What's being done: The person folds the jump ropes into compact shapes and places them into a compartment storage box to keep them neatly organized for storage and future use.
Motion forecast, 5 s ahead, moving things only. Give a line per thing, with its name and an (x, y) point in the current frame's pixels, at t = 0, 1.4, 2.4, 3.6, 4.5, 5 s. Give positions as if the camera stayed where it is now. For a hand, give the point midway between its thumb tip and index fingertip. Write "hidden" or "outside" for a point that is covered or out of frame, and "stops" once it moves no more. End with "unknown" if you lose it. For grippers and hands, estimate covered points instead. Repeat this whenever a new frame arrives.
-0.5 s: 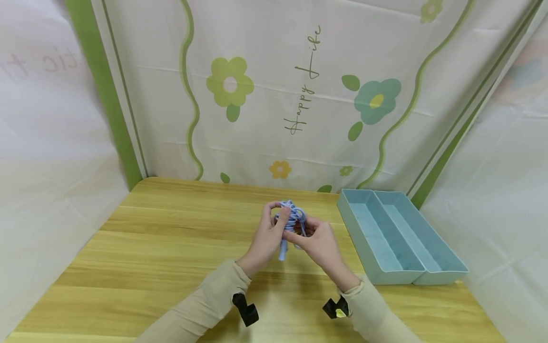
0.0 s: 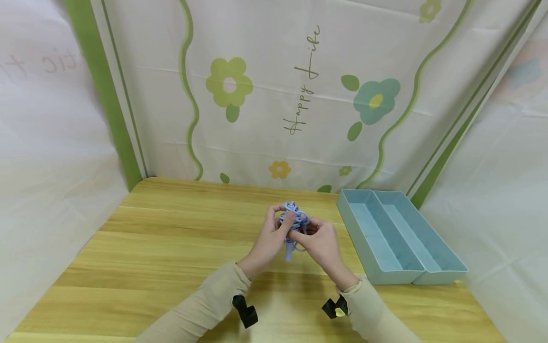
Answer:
bundled light blue jump rope: (294, 222) (304, 226) (359, 216) (383, 234) (378, 246) (378, 248)
left hand: (290, 211) (294, 222) (277, 226) (270, 229) stops
right hand: (289, 229) (299, 230) (356, 225) (384, 242) (381, 253) (379, 249)

